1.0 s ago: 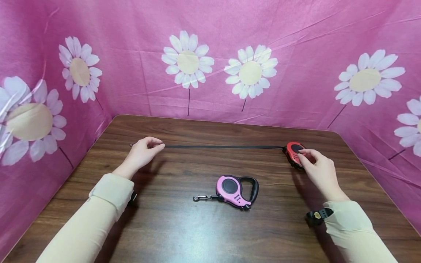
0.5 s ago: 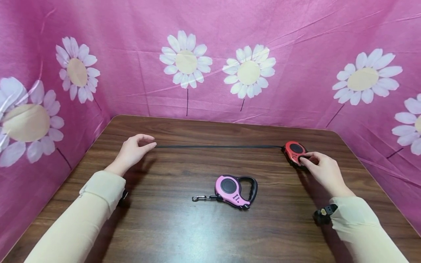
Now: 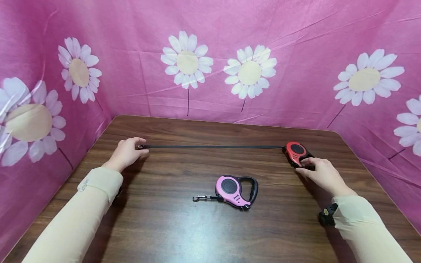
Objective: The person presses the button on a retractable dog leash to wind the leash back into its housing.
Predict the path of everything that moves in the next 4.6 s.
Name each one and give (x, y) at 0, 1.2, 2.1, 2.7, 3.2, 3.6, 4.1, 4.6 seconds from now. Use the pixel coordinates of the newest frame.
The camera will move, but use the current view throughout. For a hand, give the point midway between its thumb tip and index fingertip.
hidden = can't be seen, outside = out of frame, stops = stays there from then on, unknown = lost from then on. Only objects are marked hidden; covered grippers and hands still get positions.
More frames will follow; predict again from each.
red retractable dog leash: (297, 153) (298, 153) (303, 158) (305, 157) (308, 152) (308, 151) stops
right hand: (304, 166) (302, 166) (303, 174) (309, 171) (310, 164) (311, 160) (309, 163) (308, 162)

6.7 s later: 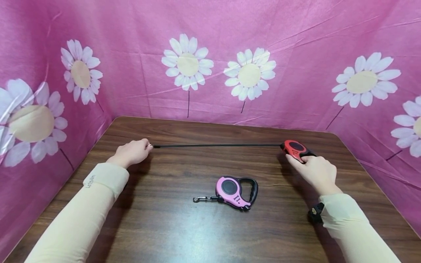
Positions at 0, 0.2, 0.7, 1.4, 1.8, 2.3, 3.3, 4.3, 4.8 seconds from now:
red retractable dog leash: (295, 150) (293, 149) (291, 148) (287, 146) (283, 145) (282, 146) (276, 145) (273, 145) (270, 146)
left hand: (152, 148) (154, 148) (159, 144) (165, 141) (167, 143) (170, 143) (179, 144) (184, 142) (185, 143)
right hand: (302, 164) (302, 165) (300, 163) (296, 162) (292, 161) (290, 162) (284, 161) (282, 161) (278, 163)

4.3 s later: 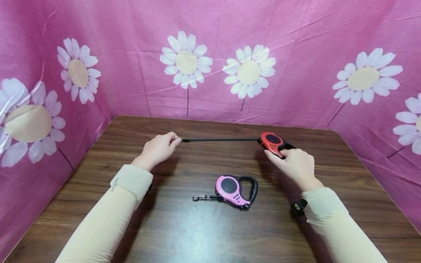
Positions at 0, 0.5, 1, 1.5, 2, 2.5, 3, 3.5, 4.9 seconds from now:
red retractable dog leash: (273, 143) (270, 144) (266, 143) (263, 143) (261, 144) (259, 144) (258, 145) (256, 145) (249, 145)
left hand: (183, 141) (184, 142) (186, 141) (189, 141) (191, 144) (192, 143) (193, 146) (198, 147) (208, 146)
right hand: (281, 160) (278, 161) (275, 161) (272, 161) (270, 162) (269, 162) (268, 163) (265, 163) (260, 165)

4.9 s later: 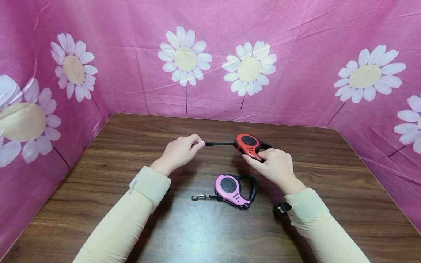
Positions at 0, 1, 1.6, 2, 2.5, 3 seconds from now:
red retractable dog leash: (249, 145) (240, 146) (236, 146) (233, 147) (231, 150) (229, 152)
left hand: (207, 145) (213, 146) (217, 146) (215, 148) (215, 151) (213, 154)
right hand: (260, 165) (253, 167) (249, 166) (246, 165) (243, 166) (239, 170)

